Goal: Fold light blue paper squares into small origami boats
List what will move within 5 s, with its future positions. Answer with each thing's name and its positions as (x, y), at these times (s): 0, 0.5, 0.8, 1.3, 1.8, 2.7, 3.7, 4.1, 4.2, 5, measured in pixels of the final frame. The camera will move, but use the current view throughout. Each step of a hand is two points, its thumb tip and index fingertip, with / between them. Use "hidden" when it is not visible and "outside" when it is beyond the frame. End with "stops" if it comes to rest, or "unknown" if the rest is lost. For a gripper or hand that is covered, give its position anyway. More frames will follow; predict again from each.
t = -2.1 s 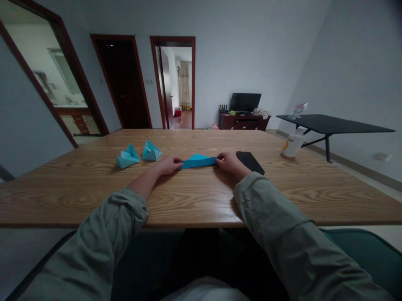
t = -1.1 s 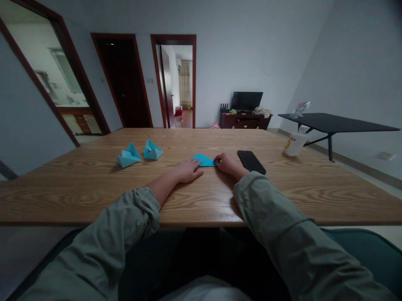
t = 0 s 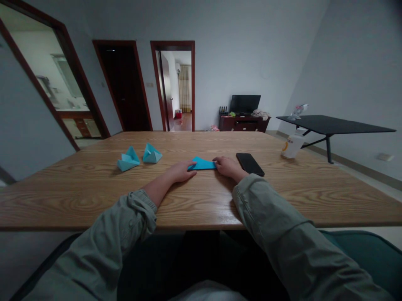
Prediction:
bright blue origami paper: (200, 164) (199, 164) (198, 164) (198, 164) (197, 164) (194, 155) (200, 142) (200, 141) (201, 143) (199, 148)
left hand: (196, 173)/(197, 164) (193, 169)/(194, 163) (184, 165)/(185, 162) (188, 168)/(182, 168) (188, 171)/(183, 168) (187, 150)/(183, 151) (204, 156)/(198, 146) (204, 156)/(199, 144) (204, 156)/(198, 144) (198, 158)/(193, 142)
right hand: (215, 164)/(213, 161) (216, 164)/(213, 159) (217, 165)/(215, 164) (215, 167)/(214, 167) (215, 167)/(214, 166) (203, 166)/(200, 152) (200, 158)/(195, 155) (200, 160)/(195, 153) (201, 159)/(196, 153) (203, 159)/(199, 150)

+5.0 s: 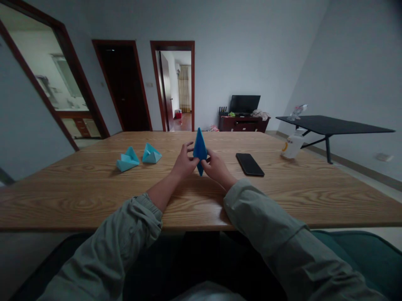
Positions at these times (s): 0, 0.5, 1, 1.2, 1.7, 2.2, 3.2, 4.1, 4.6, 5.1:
bright blue origami paper: (200, 149) (199, 159) (199, 167) (200, 170) (199, 171) (199, 171) (199, 175) (200, 176) (202, 158) (201, 153)
left hand: (198, 159)/(193, 143) (190, 157)/(194, 149) (187, 165)/(193, 160) (187, 170)/(192, 166) (190, 176)/(193, 171) (192, 176)/(194, 173) (195, 171)/(194, 170) (198, 170)/(196, 159) (195, 155)/(191, 155) (201, 154)/(195, 148)
right hand: (203, 160)/(199, 151) (209, 160)/(204, 149) (212, 165)/(208, 157) (211, 170)/(209, 165) (208, 175)/(207, 171) (208, 176)/(206, 171) (204, 169)/(203, 165) (200, 167)/(200, 165) (208, 152)/(206, 152) (204, 154)/(202, 154)

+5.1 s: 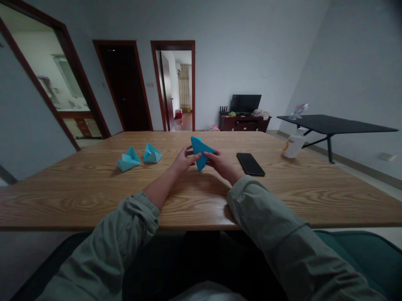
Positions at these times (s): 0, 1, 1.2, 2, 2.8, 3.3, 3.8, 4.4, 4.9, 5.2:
bright blue origami paper: (201, 152) (199, 164) (198, 167) (200, 170) (201, 168) (200, 171) (200, 175) (200, 177) (197, 158) (197, 158)
left hand: (201, 153)/(196, 147) (191, 169)/(195, 166) (190, 174)/(194, 170) (193, 172)/(193, 172) (193, 173)/(193, 160) (191, 170)/(193, 167) (195, 173)/(196, 173) (197, 175)/(200, 167) (198, 159)/(196, 156) (198, 156)/(197, 156)
right hand: (205, 153)/(202, 153) (206, 170)/(201, 166) (205, 176)/(201, 171) (208, 167)/(204, 165) (209, 167)/(207, 159) (211, 168)/(208, 165) (207, 172)/(206, 169) (206, 175)/(203, 168) (206, 158)/(204, 156) (202, 160)/(200, 164)

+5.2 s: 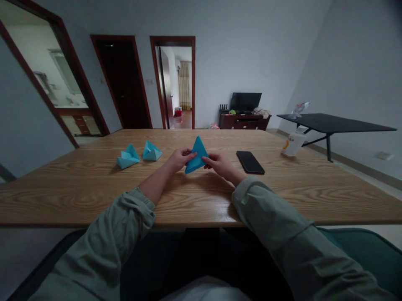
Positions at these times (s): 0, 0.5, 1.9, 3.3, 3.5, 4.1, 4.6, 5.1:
bright blue origami paper: (197, 156) (198, 156) (196, 148) (199, 156) (197, 156) (197, 158) (198, 161) (198, 165)
left hand: (199, 154)/(197, 154) (197, 152)/(197, 156) (198, 150)/(195, 148) (192, 154)/(195, 149) (190, 148)/(193, 148) (198, 159)/(196, 152) (197, 161)/(198, 156) (186, 165)/(189, 162)
right hand: (202, 158)/(200, 162) (204, 157)/(202, 161) (195, 156)/(196, 148) (208, 157)/(201, 148) (207, 155)/(201, 148) (203, 159)/(200, 152) (201, 161)/(199, 157) (211, 165)/(208, 161)

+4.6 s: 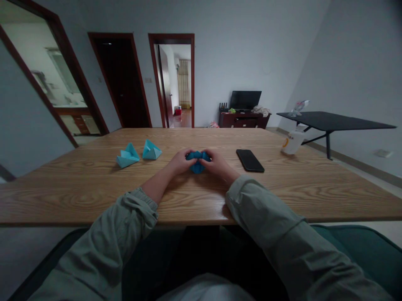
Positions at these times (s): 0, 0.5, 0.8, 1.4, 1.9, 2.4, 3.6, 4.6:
left hand: (197, 160)/(198, 155) (185, 164)/(189, 161) (190, 166)/(192, 162) (192, 162)/(194, 160) (193, 164)/(195, 156) (195, 177)/(198, 154) (194, 172)/(195, 165) (194, 172)/(195, 168)
right hand: (200, 160)/(199, 156) (211, 164)/(207, 160) (205, 166)/(202, 161) (202, 160)/(204, 160) (204, 159)/(206, 159) (204, 159)/(208, 149) (203, 168)/(203, 165) (202, 169)/(201, 168)

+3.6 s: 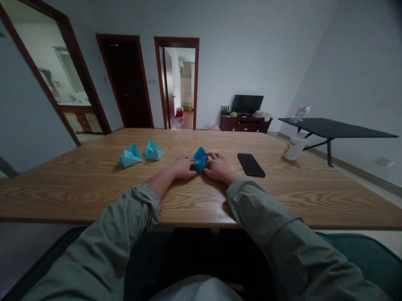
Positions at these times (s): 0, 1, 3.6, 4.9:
bright blue origami paper: (200, 161) (201, 162) (200, 161) (223, 162)
left hand: (197, 174)/(198, 167) (197, 174)/(198, 170) (195, 171)/(197, 169) (221, 173)/(222, 172)

